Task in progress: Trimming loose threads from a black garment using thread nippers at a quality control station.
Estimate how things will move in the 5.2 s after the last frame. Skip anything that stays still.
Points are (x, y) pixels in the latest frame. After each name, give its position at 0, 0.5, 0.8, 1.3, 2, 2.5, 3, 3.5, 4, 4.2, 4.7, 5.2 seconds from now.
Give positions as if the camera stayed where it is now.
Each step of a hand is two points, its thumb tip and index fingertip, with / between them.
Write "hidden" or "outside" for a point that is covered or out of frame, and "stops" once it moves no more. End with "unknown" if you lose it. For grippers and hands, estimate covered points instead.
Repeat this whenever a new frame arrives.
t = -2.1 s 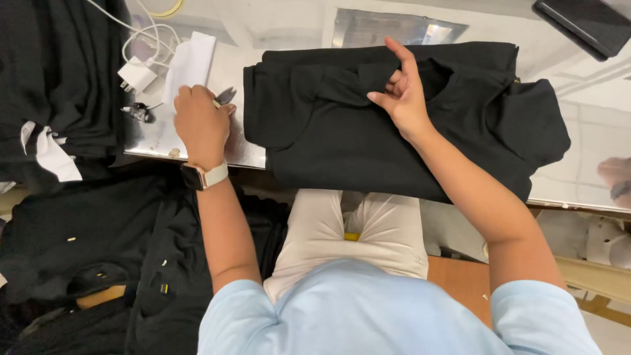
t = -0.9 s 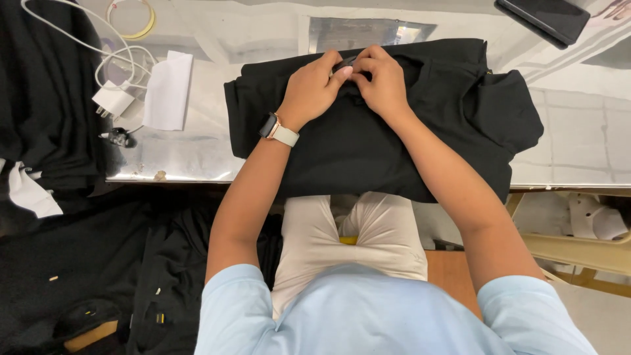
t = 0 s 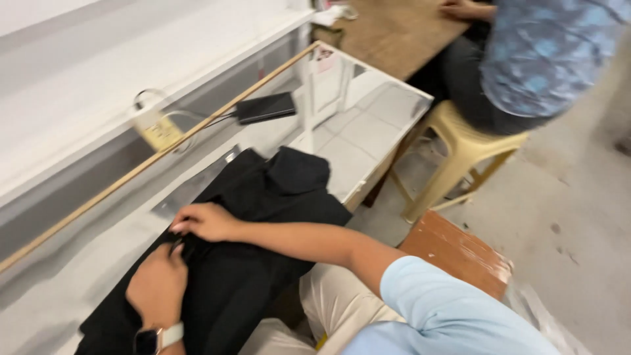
thread nippers: (175, 247) (154, 254) (158, 255) (159, 256) (155, 257) (158, 257) (159, 257) (156, 256) (169, 251) (165, 249) (135, 259) (125, 261)
black T-shirt: (225, 251) (219, 263) (222, 256) (220, 255) (219, 257) (221, 256) (221, 255) (219, 255) stops
left hand: (177, 250)/(172, 256) (175, 257)/(148, 262) (188, 259)/(155, 263) (188, 260)/(156, 260) (158, 256)/(155, 266) (174, 254)/(155, 264) (173, 261)/(155, 265) (160, 254)/(155, 266) (176, 250)/(166, 262) (168, 249)/(162, 262) (146, 253)/(146, 250) (137, 254)/(141, 259)
right hand: (174, 228)/(173, 227) (170, 242)/(167, 245) (163, 231)/(165, 233) (169, 224)/(179, 226) (175, 241)/(171, 242) (174, 242)/(171, 247) (173, 245)/(171, 248) (176, 243)/(176, 245) (171, 235)/(179, 236) (163, 229)/(172, 230) (173, 246)/(182, 229) (172, 247)/(184, 227)

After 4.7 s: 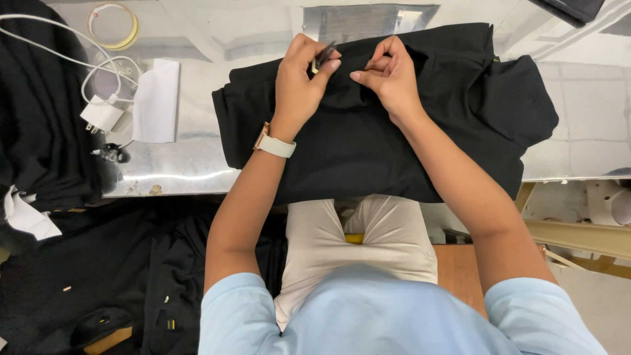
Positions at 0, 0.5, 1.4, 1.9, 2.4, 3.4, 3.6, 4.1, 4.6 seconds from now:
thread nippers: (322, 56) (320, 52) (334, 69) (328, 63) (333, 67) (272, 45) (269, 43) (323, 54) (338, 165)
left hand: (336, 60)/(337, 56) (335, 54)/(331, 63) (339, 72)/(333, 68) (330, 62)/(323, 65) (339, 69)/(333, 63) (287, 60)/(280, 57) (283, 56)/(274, 52) (333, 57)/(317, 50) (322, 162)/(324, 157)
right hand: (353, 73)/(378, 63) (354, 73)/(380, 62) (355, 72)/(376, 60) (355, 72)/(376, 59) (355, 72)/(375, 60) (362, 73)/(364, 34) (363, 70)/(365, 33) (402, 42)/(419, 40) (483, 141)/(488, 136)

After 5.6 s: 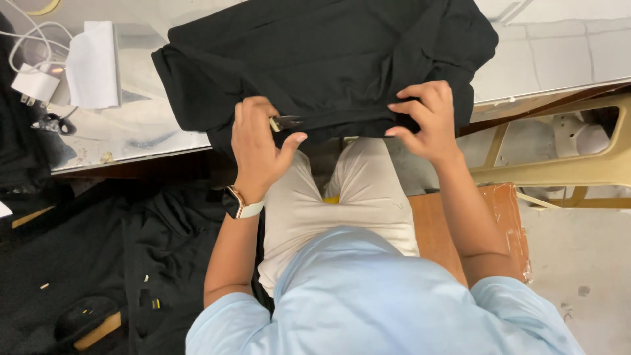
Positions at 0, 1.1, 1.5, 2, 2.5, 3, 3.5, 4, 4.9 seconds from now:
thread nippers: (284, 122) (359, 102) (359, 101) (364, 104) (373, 107) (354, 101) (262, 94) (275, 116) (258, 101)
left hand: (304, 136)/(275, 122) (366, 109)/(352, 104) (362, 106)/(348, 106) (368, 114)/(354, 107) (373, 115)/(360, 109) (360, 106)/(344, 108) (248, 86)/(279, 96) (302, 115)/(269, 114) (265, 90)/(258, 95)
right hand: (385, 133)/(391, 108) (382, 104)/(382, 109) (419, 100)/(408, 109) (387, 108)/(386, 109) (390, 98)/(388, 104) (550, 118)/(522, 133) (389, 129)/(408, 115) (398, 107)/(406, 102) (403, 78)/(411, 70)

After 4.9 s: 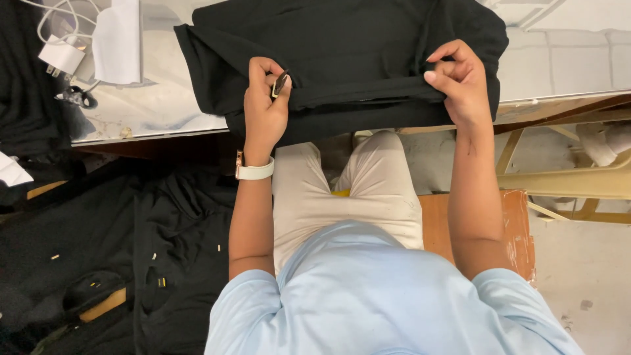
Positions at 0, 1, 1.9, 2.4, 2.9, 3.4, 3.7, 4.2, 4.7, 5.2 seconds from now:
thread nippers: (279, 85) (286, 81) (328, 82) (337, 95) (339, 93) (335, 92) (341, 92) (338, 90) (341, 90) (311, 79)
left hand: (287, 74)/(279, 79) (300, 82)/(289, 81) (335, 85)/(321, 88) (342, 98)/(326, 96) (344, 96)/(329, 96) (343, 96)/(329, 92) (345, 94)/(331, 95) (347, 97)/(334, 91) (350, 97)/(336, 92) (335, 100)/(318, 85)
right hand: (426, 71)/(435, 63) (343, 90)/(343, 81) (363, 93)/(361, 93) (368, 93)/(361, 91) (367, 93)/(362, 92) (368, 92)/(363, 91) (368, 92)/(363, 91) stops

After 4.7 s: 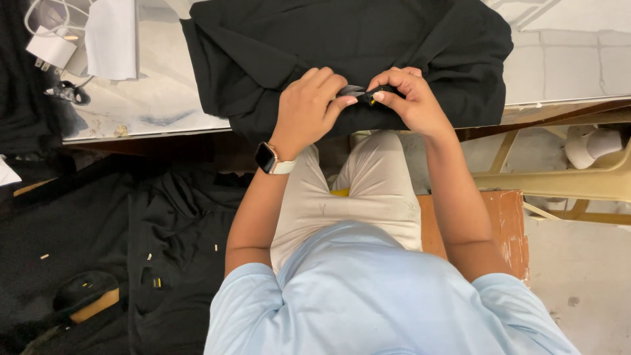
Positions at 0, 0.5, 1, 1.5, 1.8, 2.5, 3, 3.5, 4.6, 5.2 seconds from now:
thread nippers: (348, 91) (318, 79) (327, 78) (356, 89) (357, 91) (304, 73) (285, 68) (288, 69) (379, 97) (377, 93)
left hand: (357, 99)/(343, 93) (342, 102)/(324, 86) (331, 87)/(327, 81) (351, 91)/(361, 81) (354, 90)/(359, 86) (326, 83)/(314, 82) (310, 69)/(298, 79) (310, 70)/(299, 79) (363, 79)/(378, 82) (368, 81)/(378, 79)
right hand: (375, 95)/(371, 91) (379, 92)/(375, 92) (367, 101)/(369, 97) (366, 103)/(368, 98) (365, 104)/(366, 97) (377, 92)/(380, 69) (403, 77)/(404, 69) (407, 74)/(404, 75) (380, 86)/(386, 91) (379, 88)/(386, 97)

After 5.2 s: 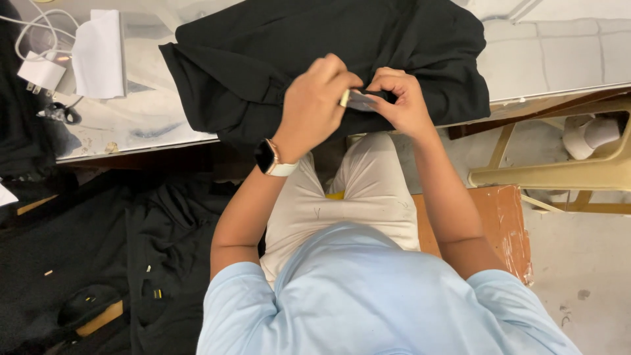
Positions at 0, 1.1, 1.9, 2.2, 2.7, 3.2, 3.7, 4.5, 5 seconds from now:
thread nippers: (357, 100) (333, 85) (354, 94) (334, 87) (333, 91) (349, 91) (360, 95) (340, 97) (346, 95)
left hand: (347, 88)/(356, 86) (345, 91)/(326, 79) (363, 99)/(346, 91) (347, 84)/(340, 90) (350, 83)/(339, 84) (357, 106)/(343, 89) (362, 104)/(354, 91) (358, 104)/(345, 99) (355, 104)/(345, 93)
right hand: (360, 94)/(368, 102) (362, 98)/(366, 102) (359, 99)/(360, 103) (359, 99)/(365, 101) (360, 99)/(366, 103) (367, 97)/(366, 102) (364, 99)/(365, 103) (367, 109)/(374, 85) (364, 103)/(371, 99)

